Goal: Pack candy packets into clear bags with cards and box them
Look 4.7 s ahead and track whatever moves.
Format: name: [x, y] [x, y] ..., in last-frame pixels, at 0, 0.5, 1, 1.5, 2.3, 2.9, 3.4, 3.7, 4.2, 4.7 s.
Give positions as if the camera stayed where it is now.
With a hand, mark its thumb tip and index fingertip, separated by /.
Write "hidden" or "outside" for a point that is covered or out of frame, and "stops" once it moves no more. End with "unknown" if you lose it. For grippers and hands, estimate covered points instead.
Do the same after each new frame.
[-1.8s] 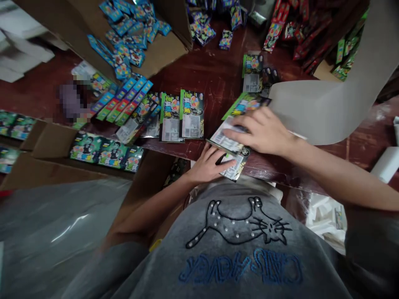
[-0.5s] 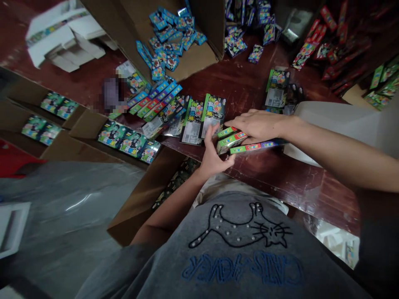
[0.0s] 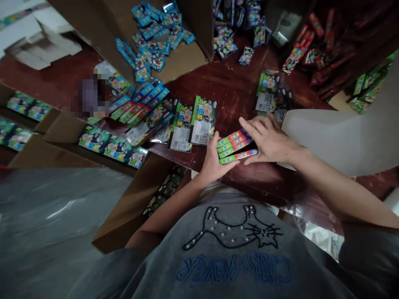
first stack of bagged candy packs: [237, 147] [321, 96] [297, 141] [274, 140] [293, 169] stops
second stack of bagged candy packs: [137, 102] [137, 102] [137, 102] [137, 102] [137, 102] [132, 104] [142, 95] [211, 172] [244, 179] outside
candy display box with white-lined lid: [324, 145] [324, 145] [305, 143] [291, 130] [288, 138] [288, 138] [288, 138] [288, 138] [288, 138] [299, 132]
left hand: [239, 164]/[215, 132] [254, 150]/[268, 137] [287, 169]/[282, 170] [282, 166]/[300, 154] [159, 138]/[107, 129] [96, 112]/[91, 95] [132, 124]/[111, 85] [179, 189]/[187, 153] [230, 184]/[247, 153] [308, 127]/[299, 120]
right hand: [245, 165]/[240, 120] [316, 140]/[351, 101] [309, 156]/[327, 134] [285, 165]/[297, 131] [191, 121]/[192, 88] [166, 99]/[141, 84] [175, 99]/[173, 89] [241, 177]/[238, 148] [247, 190]/[245, 156] [361, 127]/outside

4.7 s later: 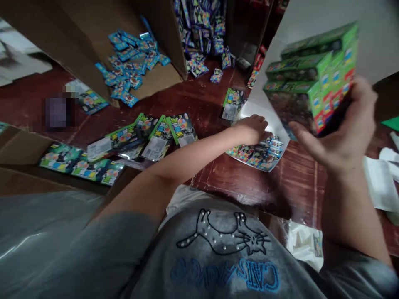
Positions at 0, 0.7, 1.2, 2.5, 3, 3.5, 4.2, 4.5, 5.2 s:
second stack of bagged candy packs: [315, 79] [254, 135] hidden [182, 138] stops
third stack of bagged candy packs: [156, 140] [156, 140] [158, 140] [144, 128] [146, 146] [164, 151] [158, 167] [269, 133] [229, 137]
candy display box with white-lined lid: [263, 137] [262, 150] [260, 151] [260, 151] [260, 151] [260, 151] [260, 151] [260, 151] [242, 155]
left hand: [269, 132]/[263, 127] [255, 170]/[265, 155] [135, 150]/[119, 120] [126, 169]/[75, 144] [142, 170]/[132, 143] [157, 173]/[123, 141] [161, 175]/[142, 156] unknown

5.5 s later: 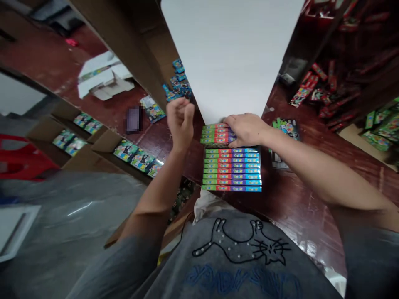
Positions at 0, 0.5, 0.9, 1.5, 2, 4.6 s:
third stack of bagged candy packs: [221, 135] [228, 140] [228, 141] [226, 142] hidden hidden
candy display box with white-lined lid: [232, 154] [230, 161] [232, 160] [230, 161] [235, 162] [241, 144]
left hand: [190, 105]/[192, 105] [213, 143]/[216, 135] unknown
right hand: [228, 144]/[223, 126] [233, 122]/[237, 126] [238, 126]/[244, 133] [230, 146]/[238, 130] [273, 172]/[265, 132] [335, 178]/[350, 163]

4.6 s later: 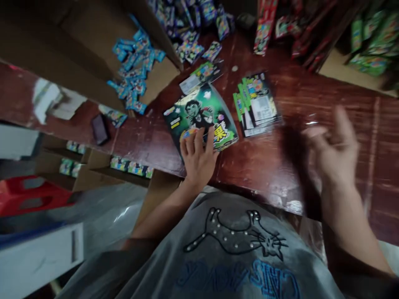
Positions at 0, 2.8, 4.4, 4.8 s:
right hand: [309, 130]/[326, 106] [232, 181]/[239, 159] unknown

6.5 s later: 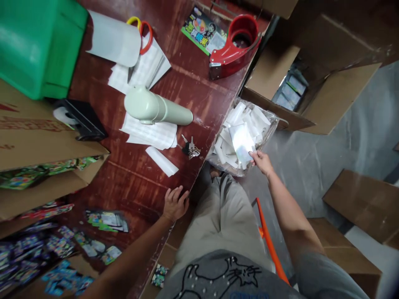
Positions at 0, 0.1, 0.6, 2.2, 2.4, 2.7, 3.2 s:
clear bag with printed cards: [242, 143] [241, 147] [221, 186] [184, 170] [183, 150] [177, 167] [173, 179]
left hand: [187, 199]/[187, 192] [193, 200]/[192, 191] [229, 181]/[231, 175] [177, 170]/[201, 169] [161, 184]/[186, 164] [173, 186]/[184, 152] [184, 181]/[188, 165]
right hand: [248, 153]/[249, 156] [250, 157]/[250, 161] [230, 204]/[228, 186] [205, 155]/[217, 155] [217, 150]/[226, 153] [208, 170]/[218, 175] [200, 190]/[209, 192]

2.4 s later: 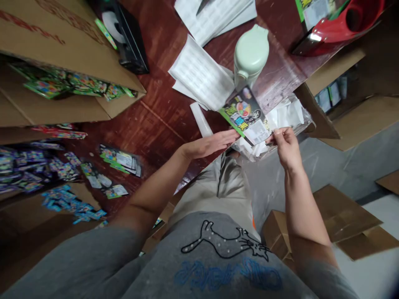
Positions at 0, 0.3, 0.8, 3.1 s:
clear bag with printed cards: [247, 117] [234, 137] [213, 161] [310, 139]
left hand: [223, 141]/[236, 131] [236, 147]/[241, 119] [238, 146]/[237, 134] [263, 138]/[266, 132]
right hand: [273, 129]/[274, 135] [254, 144]/[255, 152] [236, 159]/[239, 164] [275, 141]/[272, 142]

